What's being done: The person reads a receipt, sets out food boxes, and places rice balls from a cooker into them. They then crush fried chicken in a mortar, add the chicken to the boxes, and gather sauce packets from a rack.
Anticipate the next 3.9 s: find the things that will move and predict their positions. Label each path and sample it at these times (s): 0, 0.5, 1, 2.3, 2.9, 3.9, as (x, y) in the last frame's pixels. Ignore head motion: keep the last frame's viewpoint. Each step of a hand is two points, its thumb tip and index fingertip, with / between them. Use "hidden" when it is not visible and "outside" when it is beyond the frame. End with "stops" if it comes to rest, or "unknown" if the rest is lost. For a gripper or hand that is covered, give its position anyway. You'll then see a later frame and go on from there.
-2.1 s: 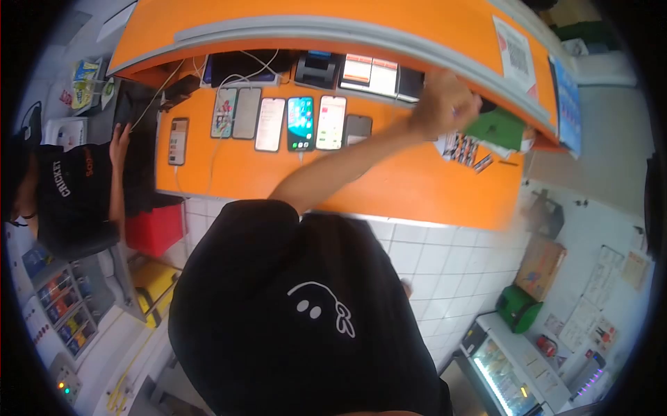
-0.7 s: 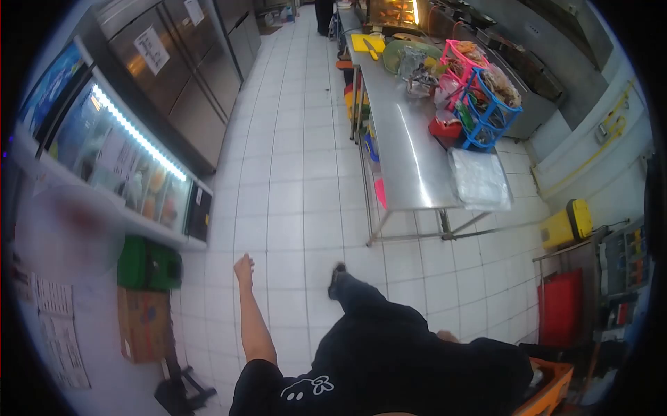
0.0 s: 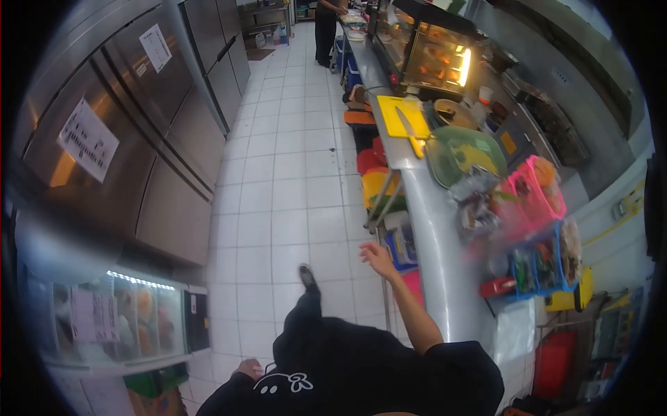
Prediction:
long paper receipt: (393, 14) (393, 14) (393, 14) (378, 18) stops
left hand: (262, 366)/(260, 365) (319, 107)/(320, 110) (376, 7)/(379, 8) (359, 16)/(365, 18) stops
right hand: (365, 250)/(361, 250) (382, 133)/(381, 133) outside outside stops

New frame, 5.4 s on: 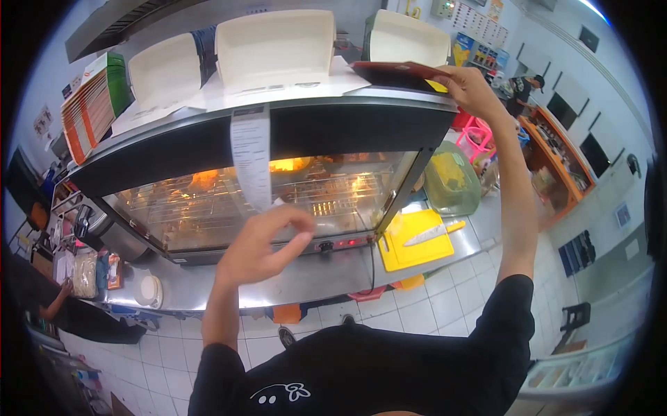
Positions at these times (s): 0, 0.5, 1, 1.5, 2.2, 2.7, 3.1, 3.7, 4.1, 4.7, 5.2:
paper food box with white interior: (396, 74) (443, 50) (426, 262) (254, 284) (269, 259) stops
red printed food box: hidden hidden hidden hidden hidden (374, 284) (369, 287) (389, 351) (450, 290) (342, 102) (364, 69)
left hand: (306, 232)/(309, 223) (457, 118)/(457, 108) (439, 264)/(425, 230) (247, 282)/(254, 261) (274, 309)/(275, 308) (337, 319)/(339, 320) (351, 269)/(349, 267) (381, 331)/(379, 326) (407, 271)/(414, 245) (359, 169)/(364, 159) (388, 111)/(381, 101)
right hand: (437, 79)/(431, 69) (493, 59)/(488, 54) (443, 263)/(434, 262) (275, 286)/(274, 282) (314, 328)/(306, 335) (365, 279)/(359, 282) (375, 295)/(374, 294) (395, 357)/(398, 356) (442, 322)/(469, 312) (382, 106)/(385, 99) (420, 84)/(411, 73)

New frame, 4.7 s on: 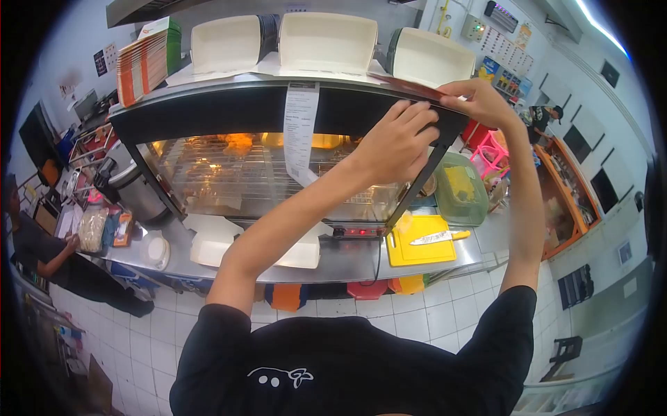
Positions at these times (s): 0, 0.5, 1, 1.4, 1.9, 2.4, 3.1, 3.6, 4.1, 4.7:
paper food box with white interior: (299, 248) (299, 248) (299, 248) (299, 248) (299, 248) (299, 248) (290, 270) (276, 259) (268, 245) (268, 245)
red printed food box: (409, 87) (427, 65) (453, 252) (346, 244) (342, 258) (339, 246) (362, 250) (362, 250) (387, 323) (379, 305)
left hand: (425, 141)/(432, 133) (444, 105)/(438, 96) (274, 210)/(266, 208) (245, 241)/(234, 237) (245, 236)/(240, 237) (244, 249)/(239, 249) (265, 272)/(255, 271) (277, 239)/(276, 224) (290, 235)/(291, 216) (241, 380)/(237, 387)
right hand: (444, 95)/(445, 92) (478, 82)/(472, 71) (490, 238)/(485, 234) (354, 234)/(347, 243) (345, 235)/(340, 239) (320, 246)/(329, 248) (325, 262)/(327, 262) (337, 264)/(342, 261) (373, 318)/(375, 316) (357, 314)/(364, 313)

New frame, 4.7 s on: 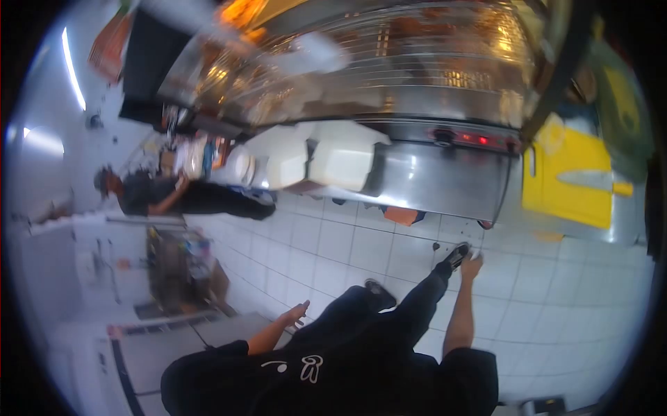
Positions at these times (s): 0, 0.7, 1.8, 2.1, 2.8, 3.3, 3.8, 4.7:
paper food box with white interior: (344, 156) (344, 156) (344, 156) (342, 155) (433, 332) (497, 243) (383, 266) (368, 147)
paper food box with white interior: (281, 158) (280, 160) (278, 163) (281, 160) hidden hidden (268, 162) (268, 162)
red printed food box: (500, 245) (503, 218) (503, 218) (503, 218) (503, 218) hidden hidden hidden
left hand: (309, 302)/(307, 306) (261, 176)/(262, 176) (253, 159)/(260, 154) (257, 167)/(260, 168) (477, 233)/(484, 228) (469, 233)/(470, 227) (359, 251)/(364, 245) (197, 222)/(199, 218)
right hand: (470, 249)/(479, 249) (287, 171)/(299, 168) (285, 163)/(296, 172) (318, 168)/(342, 188) (430, 347)/(433, 345) (516, 265)/(519, 260) (472, 212)/(477, 204) (384, 146)/(401, 143)

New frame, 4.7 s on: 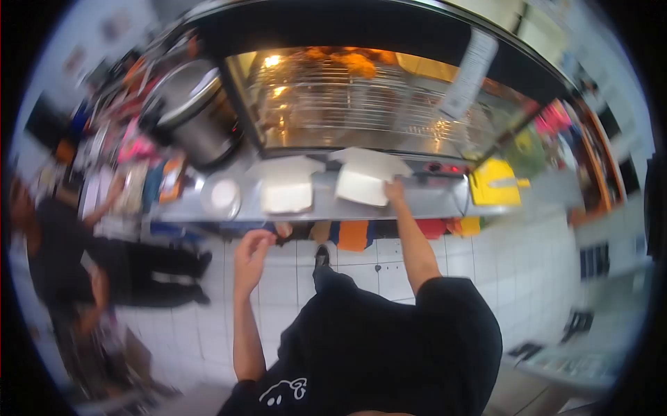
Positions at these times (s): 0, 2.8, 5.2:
paper food box with white interior: (365, 179) (321, 159) (321, 159)
rice cooker lid: (179, 94) (182, 36) (211, 25)
left hand: (270, 237)/(272, 233) (149, 10)/outside (137, 15)/(141, 5)
right hand: (385, 178)/(393, 176) (162, 98)/(169, 82) (194, 114)/(200, 97)

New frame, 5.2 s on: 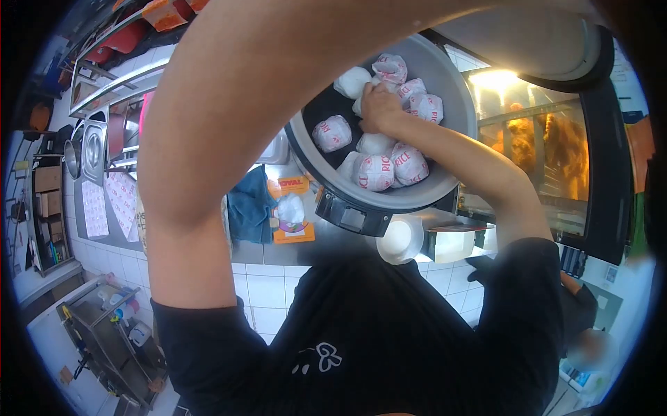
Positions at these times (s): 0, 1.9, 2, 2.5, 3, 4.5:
rice cooker lid: (521, 36) (541, 35) (567, 45) (573, 114) (461, 138) hidden
wrapped rice ball: (352, 81) (331, 95) (321, 99) (356, 142) (503, 266) hidden
right hand: (364, 124)/(370, 88) (328, 103)/(339, 98) (331, 122)/(340, 108) (386, 173)/(393, 117) (512, 262)/(502, 253) (489, 278)/(486, 272)

